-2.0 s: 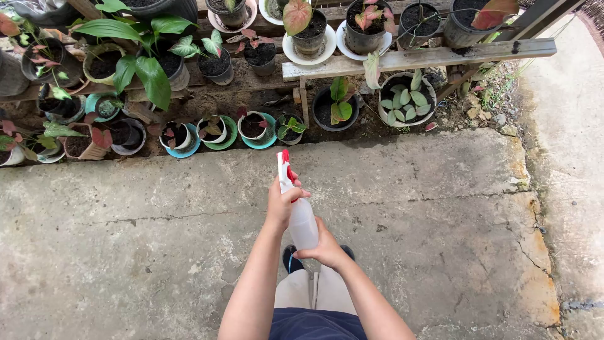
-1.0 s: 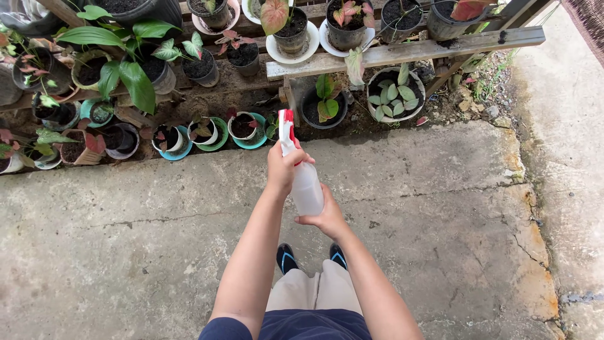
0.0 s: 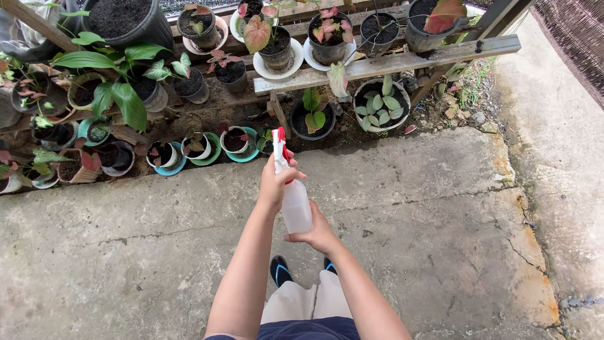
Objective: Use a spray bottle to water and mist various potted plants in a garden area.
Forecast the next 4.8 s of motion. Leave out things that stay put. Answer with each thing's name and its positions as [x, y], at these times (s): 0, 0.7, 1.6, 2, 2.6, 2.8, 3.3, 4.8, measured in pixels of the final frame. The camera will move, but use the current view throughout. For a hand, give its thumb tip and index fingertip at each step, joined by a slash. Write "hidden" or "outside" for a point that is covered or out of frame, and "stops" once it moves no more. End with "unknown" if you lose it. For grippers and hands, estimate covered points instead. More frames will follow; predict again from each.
white spray bottle with red trigger: [293, 188] [302, 189] [315, 194] [315, 197] [314, 197] [311, 198] [303, 192] [299, 160]
left hand: [301, 176]/[293, 156] [310, 175]/[303, 157] [323, 182]/[318, 166] [324, 185]/[317, 167] [323, 186]/[315, 167] [320, 186]/[313, 168] [312, 181]/[306, 163] [321, 180]/[299, 161]
right hand: [283, 241]/[299, 201] [293, 244]/[307, 205] [307, 248]/[318, 212] [306, 248]/[317, 210] [303, 251]/[316, 214] [301, 251]/[314, 214] [292, 245]/[308, 209] [305, 203]/[322, 171]

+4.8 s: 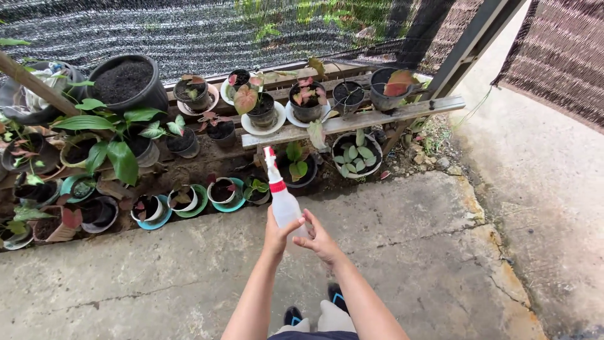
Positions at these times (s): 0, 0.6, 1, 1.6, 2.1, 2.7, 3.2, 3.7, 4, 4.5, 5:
white spray bottle with red trigger: [284, 201] [298, 203] [308, 205] [313, 204] [314, 208] [316, 208] [311, 210] [318, 208] [321, 208] [326, 207] [334, 201]
left hand: [305, 219]/[285, 202] [320, 219]/[295, 198] [331, 225]/[303, 200] [332, 223]/[308, 200] [334, 228]/[310, 205] [335, 227]/[310, 204] [331, 228]/[306, 205] [336, 231]/[312, 203] [339, 231]/[315, 205] [345, 228]/[319, 204] [353, 221]/[327, 200]
right hand: [291, 242]/[305, 212] [310, 197]/[310, 180] [307, 182]/[312, 163] [305, 187]/[307, 166] [306, 193]/[307, 172] [307, 193]/[307, 172] [302, 197]/[303, 180] [309, 196]/[311, 173] [313, 195]/[314, 174] [319, 193]/[319, 173] [328, 185]/[326, 167]

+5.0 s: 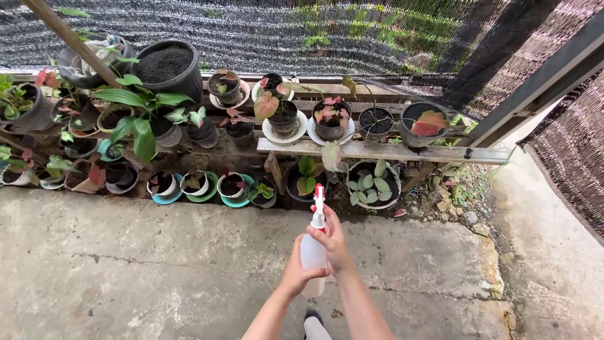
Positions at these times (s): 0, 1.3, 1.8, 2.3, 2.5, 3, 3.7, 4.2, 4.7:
white spray bottle with red trigger: [314, 244] [314, 246] [311, 246] [308, 252] [307, 252] [304, 252] [316, 249] [330, 250] [333, 249]
left hand: [328, 271]/[312, 237] [323, 279]/[311, 240] [319, 280]/[310, 241] [316, 284]/[308, 244] [316, 285]/[307, 245] [311, 286]/[304, 245] [328, 284]/[315, 241] [343, 282]/[327, 239] [344, 285]/[329, 240]
right hand: [308, 227]/[316, 205] [309, 229]/[318, 209] [306, 229]/[316, 209] [302, 233]/[310, 214] [301, 234]/[312, 214] [297, 235]/[309, 213] [309, 235]/[321, 212] [320, 235]/[332, 212] [324, 237]/[337, 212]

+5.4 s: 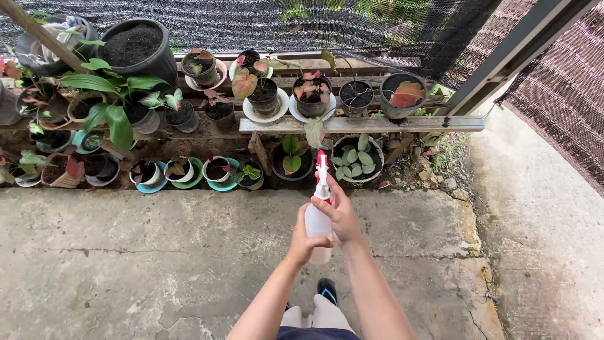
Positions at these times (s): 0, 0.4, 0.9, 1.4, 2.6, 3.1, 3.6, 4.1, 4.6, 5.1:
white spray bottle with red trigger: [319, 211] [320, 210] [320, 212] [323, 207] [335, 215] [338, 216] [345, 207] [342, 205] [337, 206] [345, 209]
left hand: [333, 244]/[316, 206] [335, 244]/[317, 206] [334, 245]/[317, 207] [337, 239]/[320, 203] [342, 254]/[331, 212] [342, 254]/[332, 210] [352, 245]/[339, 203] [353, 240]/[335, 200] [350, 241]/[331, 202] [357, 245]/[338, 205]
right hand: [312, 197]/[323, 171] [311, 196]/[325, 169] [312, 200]/[325, 174] [316, 194]/[328, 167] [324, 214]/[330, 183] [325, 215]/[341, 171] [332, 205]/[345, 165] [327, 203]/[339, 160] [322, 205]/[333, 162] [331, 207]/[343, 164]

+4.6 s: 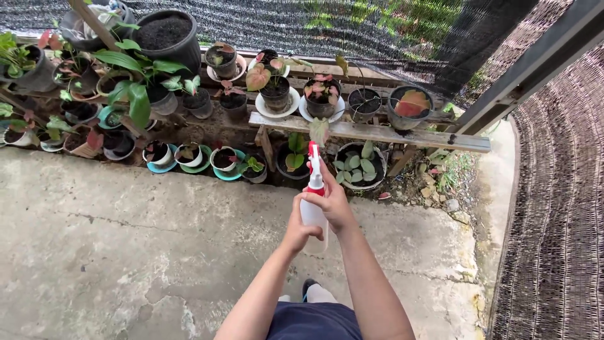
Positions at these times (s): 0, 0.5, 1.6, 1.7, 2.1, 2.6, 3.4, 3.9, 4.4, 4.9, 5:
white spray bottle with red trigger: [315, 200] [323, 204] [307, 210] [306, 210] [309, 210] [313, 210] [336, 204] [350, 212] [361, 214] [366, 216] [367, 217]
left hand: [323, 235]/[312, 196] [329, 240]/[318, 200] [309, 248]/[305, 208] [308, 248]/[305, 208] [307, 249]/[306, 208] [312, 246]/[312, 206] [334, 241]/[333, 202] [346, 249]/[346, 207] [362, 252]/[357, 208] [363, 255]/[360, 212] [365, 256]/[362, 213]
right hand: [300, 196]/[319, 158] [309, 199]/[327, 162] [294, 207]/[318, 172] [293, 207]/[318, 172] [296, 204]/[322, 173] [302, 196]/[326, 170] [326, 188]/[347, 165] [338, 194]/[349, 186] [351, 197]/[363, 195] [355, 199]/[371, 181] [357, 200]/[371, 183]

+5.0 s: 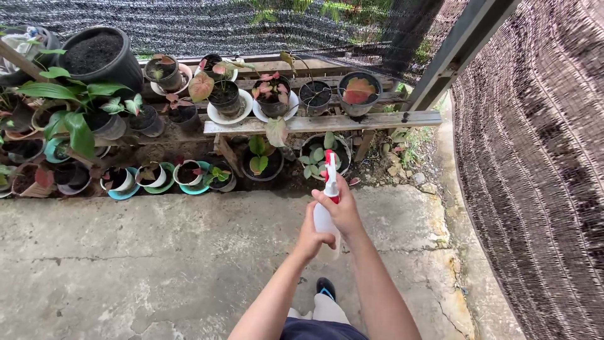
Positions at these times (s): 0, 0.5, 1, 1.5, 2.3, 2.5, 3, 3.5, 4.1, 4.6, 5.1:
white spray bottle with red trigger: [327, 207] [339, 212] [350, 211] [367, 213] [372, 212] [372, 213] [370, 218] [358, 223] [340, 230] [333, 229] [338, 226]
left hand: [333, 245]/[324, 204] [343, 251]/[334, 208] [356, 251]/[344, 207] [371, 250]/[362, 208] [375, 249]/[364, 206] [375, 251]/[365, 208] [375, 254]/[363, 213] [364, 262]/[352, 221] [343, 269]/[334, 227] [335, 266]/[328, 225] [337, 261]/[333, 225]
right hand: [313, 193]/[325, 173] [320, 199]/[332, 182] [335, 196]/[346, 183] [354, 194]/[364, 185] [360, 196]/[370, 182] [361, 198]/[371, 183] [358, 206]/[367, 190] [348, 215]/[356, 196] [332, 220]/[339, 202] [327, 218]/[334, 201] [331, 214]/[338, 202]

